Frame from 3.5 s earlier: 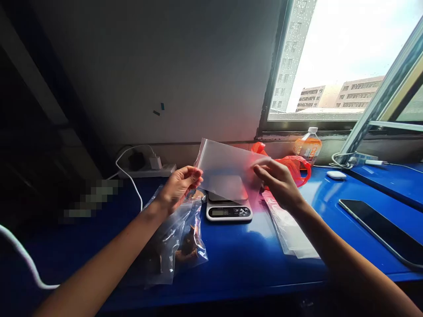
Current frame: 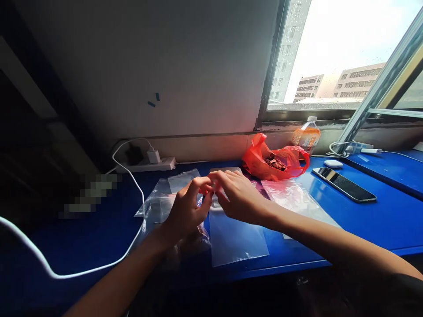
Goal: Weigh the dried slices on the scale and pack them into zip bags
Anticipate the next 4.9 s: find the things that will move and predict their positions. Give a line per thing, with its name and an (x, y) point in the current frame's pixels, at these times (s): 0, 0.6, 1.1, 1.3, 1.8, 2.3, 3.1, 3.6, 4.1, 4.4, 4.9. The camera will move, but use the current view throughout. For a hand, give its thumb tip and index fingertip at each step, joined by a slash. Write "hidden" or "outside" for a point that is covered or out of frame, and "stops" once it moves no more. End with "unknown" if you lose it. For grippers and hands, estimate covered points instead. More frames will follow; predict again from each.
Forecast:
empty clear zip bag: (237, 225) (232, 223) (228, 205) (230, 201) (256, 188) (302, 203) (304, 207) stops
clear zip bag for dark slices: (161, 231) (161, 231) (161, 231) (161, 231) (161, 231) (161, 231) (176, 217) (196, 224) (206, 236) (204, 232) (206, 217)
dark dried slices: (158, 252) (158, 252) (158, 252) (158, 252) (158, 252) (158, 252) (171, 220) (186, 230) (196, 238) (197, 235) (203, 235)
left hand: (212, 194)/(212, 185) (212, 185)/(214, 188) (201, 176)/(203, 177) (195, 170)/(197, 170) (204, 167)/(203, 157) (172, 197)/(173, 199) (191, 184)/(194, 186) (206, 190)/(209, 194) (215, 198)/(217, 205) (213, 194)/(216, 199) (191, 174)/(190, 178)
right hand: (218, 192)/(206, 183) (222, 187)/(212, 177) (248, 173)/(241, 164) (268, 166)/(259, 161) (274, 155)/(276, 162) (297, 174)/(302, 172) (241, 171)/(236, 158) (231, 193)/(228, 183) (226, 196)/(227, 188) (216, 199)/(225, 202) (232, 174)/(231, 174)

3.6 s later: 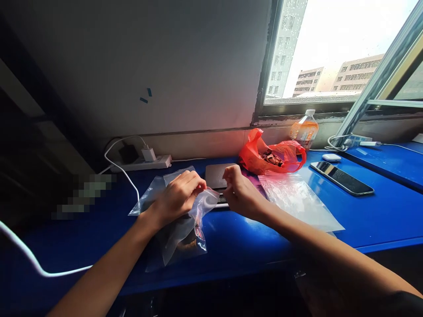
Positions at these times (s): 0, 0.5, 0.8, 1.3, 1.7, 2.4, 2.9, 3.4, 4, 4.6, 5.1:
clear zip bag for dark slices: (185, 225) (195, 237) (193, 232) (193, 216) (164, 165) (277, 150) (291, 147) (277, 141) (322, 97) (227, 156) (221, 158)
dark dried slices: (175, 231) (186, 238) (186, 235) (189, 236) (236, 206) (291, 171) (313, 148) (271, 155) hidden hidden hidden
left hand: (201, 188)/(205, 192) (210, 196)/(212, 203) (207, 193)/(211, 197) (185, 172)/(184, 176) (144, 150)/(144, 154) (165, 168)/(165, 170) (189, 192)/(186, 196) (191, 191)/(185, 197) (208, 197)/(210, 197) (189, 171)/(195, 178) (183, 168)/(194, 172)
right hand: (227, 190)/(223, 180) (222, 193)/(222, 186) (210, 197)/(220, 200) (225, 171)/(225, 172) (209, 187)/(207, 189) (283, 175)/(285, 164) (311, 153)/(308, 146) (287, 127)/(283, 126) (340, 106)/(337, 104) (245, 163)/(249, 166) (241, 170)/(245, 172)

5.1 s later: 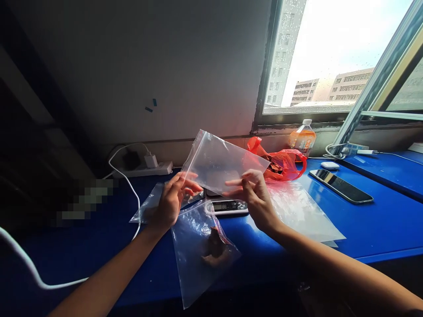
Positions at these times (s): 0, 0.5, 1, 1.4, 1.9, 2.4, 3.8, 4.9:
clear zip bag for dark slices: (223, 166) (218, 171) (225, 220) (224, 222) (215, 220) (185, 204) (303, 212) (303, 212)
clear zip bag for curved brown slices: (202, 250) (202, 250) (202, 250) (202, 250) (202, 250) (202, 250) (220, 257) (213, 262)
curved brown dried slices: (214, 249) (214, 249) (214, 249) (214, 249) (214, 249) (214, 249) (228, 266) (220, 278)
left hand: (186, 175)/(196, 179) (182, 178)/(185, 183) (197, 197)/(196, 206) (202, 195)/(202, 198) (194, 198)/(196, 209) (147, 179)/(153, 190) (202, 212)/(202, 214) (209, 207)/(213, 212)
right hand: (242, 177)/(246, 179) (238, 183)/(239, 187) (229, 186)/(223, 174) (212, 192)/(199, 184) (217, 187)/(208, 183) (284, 156)/(280, 151) (220, 200)/(216, 193) (216, 207)/(219, 207)

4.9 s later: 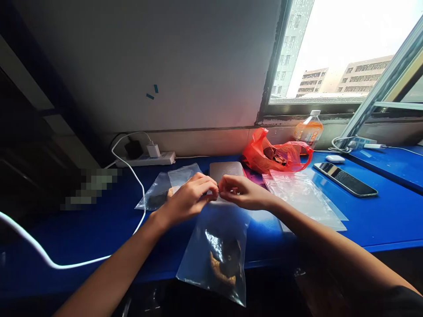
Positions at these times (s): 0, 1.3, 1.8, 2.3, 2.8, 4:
clear zip bag for curved brown slices: (217, 247) (189, 168) (280, 141) (291, 147) (283, 134) (233, 161)
curved brown dried slices: (223, 262) hidden (297, 160) (295, 153) hidden hidden
left hand: (212, 196)/(216, 200) (158, 151)/(152, 152) (187, 169)/(183, 166) (186, 167)/(178, 165) (206, 186)/(206, 179) (201, 172)/(201, 179)
right hand: (219, 196)/(222, 196) (215, 182)/(213, 193) (299, 163)/(308, 154) (308, 147)/(305, 140) (289, 117)/(288, 118) (249, 168)/(245, 171)

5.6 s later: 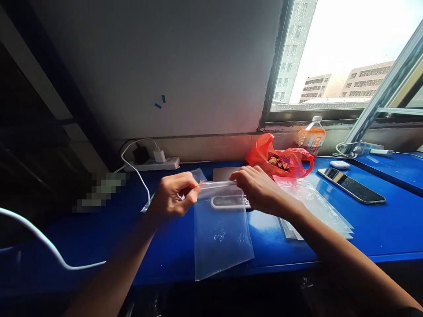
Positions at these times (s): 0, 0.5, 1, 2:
clear zip bag for curved brown slices: (222, 227) (239, 207) (309, 203) (309, 203)
left hand: (199, 190)/(195, 201) (196, 183)/(205, 174) (192, 189)/(201, 193) (192, 164)/(189, 165)
right hand: (244, 184)/(233, 182) (256, 175)/(254, 183) (302, 174)/(308, 174) (222, 200)/(221, 203)

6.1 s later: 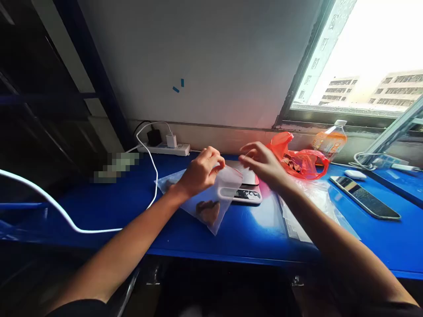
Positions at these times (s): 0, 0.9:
clear zip bag with light brown slices: (211, 195) (217, 206)
left hand: (219, 166)/(223, 168) (232, 181)/(233, 187)
right hand: (236, 159)/(236, 155) (238, 176)/(238, 181)

